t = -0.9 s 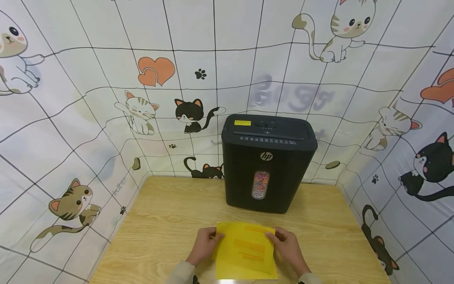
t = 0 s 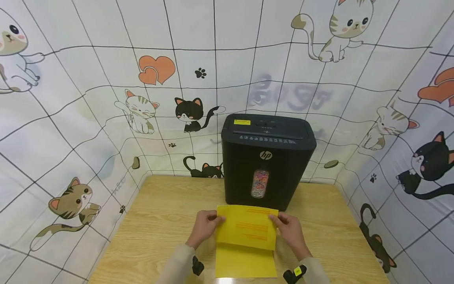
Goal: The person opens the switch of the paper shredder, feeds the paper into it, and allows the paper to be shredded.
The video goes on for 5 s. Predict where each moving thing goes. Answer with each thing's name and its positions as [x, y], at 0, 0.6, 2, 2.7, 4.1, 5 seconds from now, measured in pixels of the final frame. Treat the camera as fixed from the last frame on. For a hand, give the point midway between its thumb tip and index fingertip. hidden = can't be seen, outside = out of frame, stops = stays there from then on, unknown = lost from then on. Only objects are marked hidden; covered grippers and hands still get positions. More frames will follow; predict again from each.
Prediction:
yellow paper sheet with red text: [247, 226] [253, 209] [260, 169] [268, 144] [273, 112] [272, 117]
left hand: [228, 219] [233, 203] [237, 164] [244, 134] [250, 103] [249, 110]
right hand: [272, 216] [279, 199] [293, 164] [302, 134] [308, 98] [303, 107]

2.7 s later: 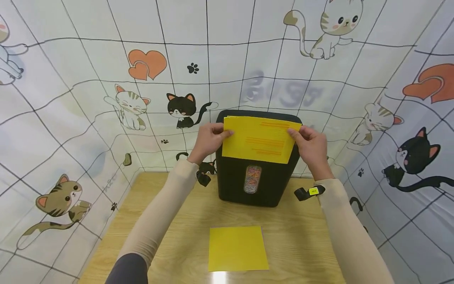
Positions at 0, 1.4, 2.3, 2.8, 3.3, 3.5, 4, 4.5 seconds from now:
yellow paper sheet with red text: [260, 140] [265, 108] [264, 113] [263, 118] [263, 118] [263, 118] [263, 121] [262, 125]
left hand: [236, 130] [242, 99] [242, 106] [241, 111] stops
right hand: [293, 130] [299, 95] [294, 103] [292, 108] [294, 110] [294, 110] [293, 116] [291, 116]

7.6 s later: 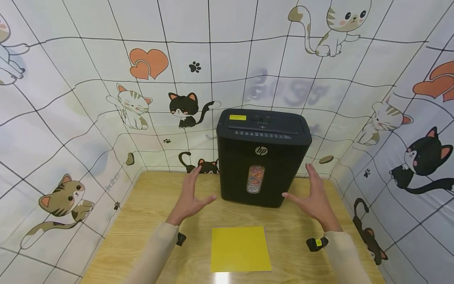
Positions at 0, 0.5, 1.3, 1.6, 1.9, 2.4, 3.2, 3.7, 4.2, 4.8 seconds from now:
left hand: [211, 182] [217, 205] [229, 231] [232, 241] [232, 247] [231, 248] [232, 248] [232, 248] [232, 248] [225, 234]
right hand: [299, 178] [288, 199] [263, 225] [257, 235] [253, 241] [253, 245] [253, 247] [253, 240] [260, 239] [262, 237]

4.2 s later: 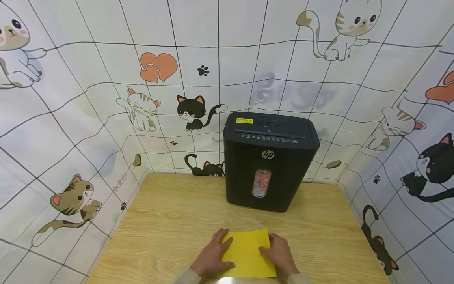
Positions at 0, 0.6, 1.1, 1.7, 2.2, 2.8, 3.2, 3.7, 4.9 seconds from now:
plain yellow paper sheet: [247, 253] [248, 252] [246, 248] [243, 239] [243, 226] [246, 208] [248, 198] [251, 187] [259, 161]
left hand: [237, 252] [230, 238] [226, 237] [223, 230] [223, 217] [226, 198] [227, 189] [230, 179] [236, 150]
right hand: [266, 244] [268, 242] [268, 238] [267, 233] [269, 221] [273, 205] [275, 196] [282, 189] [291, 164]

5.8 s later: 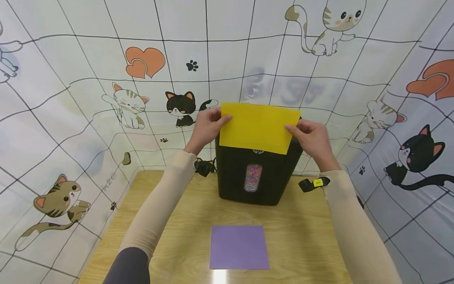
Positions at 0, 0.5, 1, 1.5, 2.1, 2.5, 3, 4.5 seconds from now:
plain yellow paper sheet: [258, 128] [263, 117] [267, 109] [265, 109] [264, 115] [264, 117] stops
left hand: [235, 115] [239, 104] [243, 98] [242, 99] [241, 105] [241, 108] stops
right hand: [290, 128] [295, 113] [298, 105] [294, 105] [293, 112] [292, 115] stops

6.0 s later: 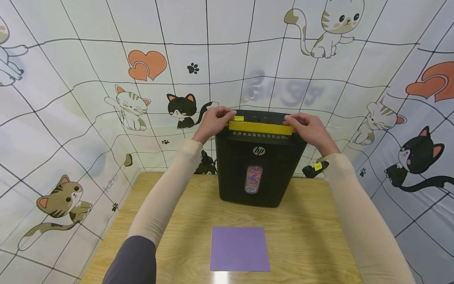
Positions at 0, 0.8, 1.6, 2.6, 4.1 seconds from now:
left hand: [238, 113] [232, 115] [217, 142] [211, 182] [225, 232]
right hand: [288, 118] [287, 126] [298, 143] [296, 181] [260, 232]

